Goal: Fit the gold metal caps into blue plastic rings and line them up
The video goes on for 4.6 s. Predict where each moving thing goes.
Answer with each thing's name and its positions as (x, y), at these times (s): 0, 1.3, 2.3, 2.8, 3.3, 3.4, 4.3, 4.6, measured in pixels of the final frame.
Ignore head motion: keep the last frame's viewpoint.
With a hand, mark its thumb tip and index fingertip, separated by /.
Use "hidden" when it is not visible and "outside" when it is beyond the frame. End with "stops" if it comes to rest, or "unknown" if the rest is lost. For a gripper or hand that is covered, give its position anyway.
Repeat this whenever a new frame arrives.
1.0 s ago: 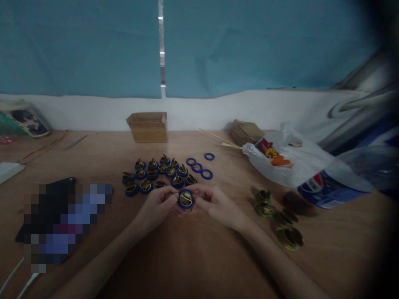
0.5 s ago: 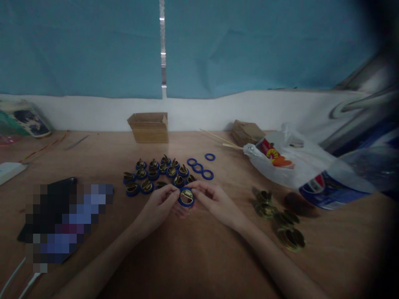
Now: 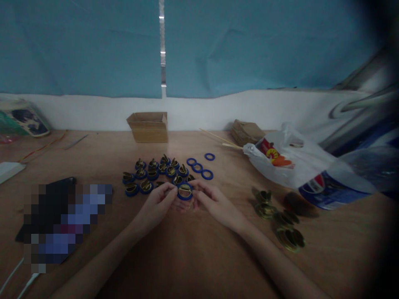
gold cap fitted in blue ring: (185, 191) (178, 187) (131, 210) (129, 206) (127, 203) stops
gold metal cap: (266, 211) (266, 211) (266, 211) (266, 211) (252, 201) (230, 196) (162, 177) (166, 177)
left hand: (182, 187)/(183, 194) (182, 195)/(180, 176) (133, 213)/(140, 205) (156, 200)/(160, 197) (188, 214)/(193, 213) (187, 207)/(191, 201) (156, 172)/(162, 171) (157, 175)/(162, 170)
right hand: (191, 191)/(183, 189) (187, 194)/(185, 187) (205, 182)/(200, 181) (255, 171)/(252, 171) (252, 200)/(252, 204) (234, 194)/(236, 201) (175, 193)/(175, 194) (174, 198)/(175, 197)

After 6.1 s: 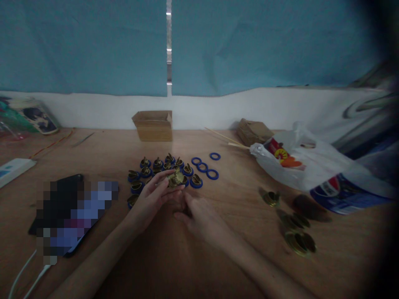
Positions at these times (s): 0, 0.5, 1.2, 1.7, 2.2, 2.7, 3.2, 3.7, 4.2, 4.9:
gold metal cap: (176, 179) (174, 181) (177, 190) (178, 192) (183, 199) (182, 199) (182, 199) (183, 199) (182, 199) (181, 196)
left hand: (170, 178)/(174, 172) (168, 179)/(174, 181) (179, 193)/(180, 179) (182, 201)/(180, 182) (182, 205)/(181, 193) (181, 205)/(179, 195) (179, 205)/(181, 196) (178, 205)/(183, 197) (180, 206)/(181, 196) (180, 205)/(176, 194)
right hand: (178, 214)/(182, 210) (180, 212)/(189, 213) (193, 182)/(193, 191) (194, 181)/(194, 189) (190, 186)/(190, 194) (191, 188)/(190, 192) (187, 192)/(189, 197) (184, 194)/(186, 196) (187, 196)/(187, 200) (185, 191)/(188, 194)

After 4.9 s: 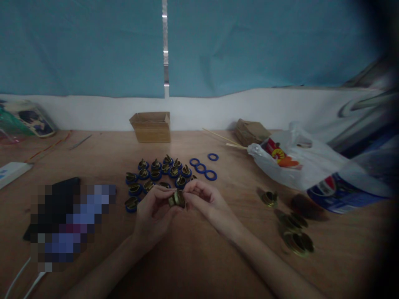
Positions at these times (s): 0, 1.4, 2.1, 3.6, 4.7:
blue plastic ring: (211, 175) (213, 174) (182, 194) (183, 198) (179, 194)
left hand: (178, 207)/(173, 196) (187, 206)/(181, 189) (183, 202)/(182, 185) (178, 195)/(185, 186) (175, 190)/(178, 180)
right hand: (183, 193)/(186, 196) (208, 173)/(212, 169) (179, 201)/(177, 187) (190, 191)/(178, 185) (187, 197)/(182, 181)

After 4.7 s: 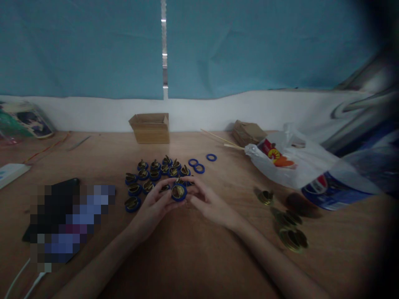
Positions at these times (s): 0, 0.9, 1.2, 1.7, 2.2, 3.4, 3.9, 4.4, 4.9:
gold metal cap: (178, 192) (181, 194) (181, 196) (180, 196) (178, 187) (170, 198) (176, 193) (150, 210) (143, 211)
blue plastic ring: (178, 193) (181, 194) (181, 196) (180, 190) (178, 185) (172, 197) (177, 195) (149, 212) (144, 214)
left hand: (175, 190)/(177, 179) (181, 199)/(182, 183) (176, 193)/(179, 182) (174, 190)/(178, 183) (174, 188)/(174, 178) (172, 188)/(173, 178) (180, 201)/(180, 184) (151, 215)/(155, 201) (142, 215)/(151, 201)
right hand: (186, 197)/(181, 181) (187, 198)/(176, 187) (188, 193)/(176, 186) (189, 191)/(175, 183) (187, 191)/(178, 187) (175, 195)/(177, 201) (181, 190)/(181, 198) (246, 157)/(240, 163) (300, 236)/(299, 242)

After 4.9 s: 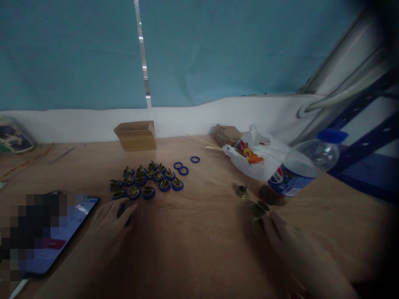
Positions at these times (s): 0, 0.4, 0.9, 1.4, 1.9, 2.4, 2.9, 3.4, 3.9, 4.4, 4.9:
gold metal cap: (260, 224) (181, 217) (139, 174) (146, 174) (153, 179) (159, 183) (159, 186) (153, 191) (154, 200) (155, 198) (158, 199)
left hand: (126, 220)/(136, 205) (185, 232)/(190, 202) (148, 178)/(145, 171) (148, 179)/(143, 172) (154, 185)/(151, 176) (160, 190)/(158, 181) (159, 189)/(158, 183) (160, 193)/(161, 186) (168, 199)/(167, 210) (168, 200)/(169, 199) (168, 209)/(168, 192)
right hand: (267, 221)/(268, 228) (192, 205)/(192, 218) (152, 207)/(156, 202) (150, 217)/(154, 201) (172, 221)/(172, 209) (171, 218)/(173, 211) (171, 216)/(175, 214) (169, 188)/(179, 195) (165, 194)/(175, 202) (173, 186)/(172, 194) (169, 192)/(171, 199)

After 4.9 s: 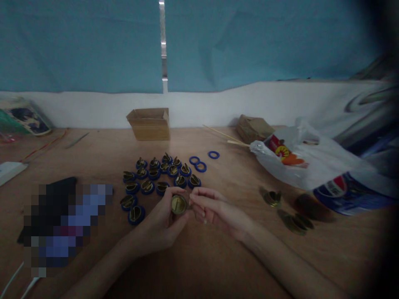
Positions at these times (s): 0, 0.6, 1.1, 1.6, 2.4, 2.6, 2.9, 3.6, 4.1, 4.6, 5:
left hand: (188, 213)/(188, 194) (190, 212)/(191, 193) (189, 211)/(190, 192) (187, 213)/(187, 196) (177, 206)/(185, 197) (177, 206)/(185, 201) (176, 207)/(185, 202) (177, 205)/(182, 194) (179, 205)/(183, 194) (183, 208)/(182, 189) (188, 210)/(186, 191)
right hand: (191, 196)/(192, 203) (195, 192)/(197, 197) (193, 198)/(193, 199) (195, 208)/(194, 212) (195, 210)/(186, 212) (196, 211)/(186, 212) (197, 212)/(186, 214) (192, 208)/(185, 204) (189, 202)/(190, 207) (188, 197)/(191, 207) (195, 183)/(193, 198)

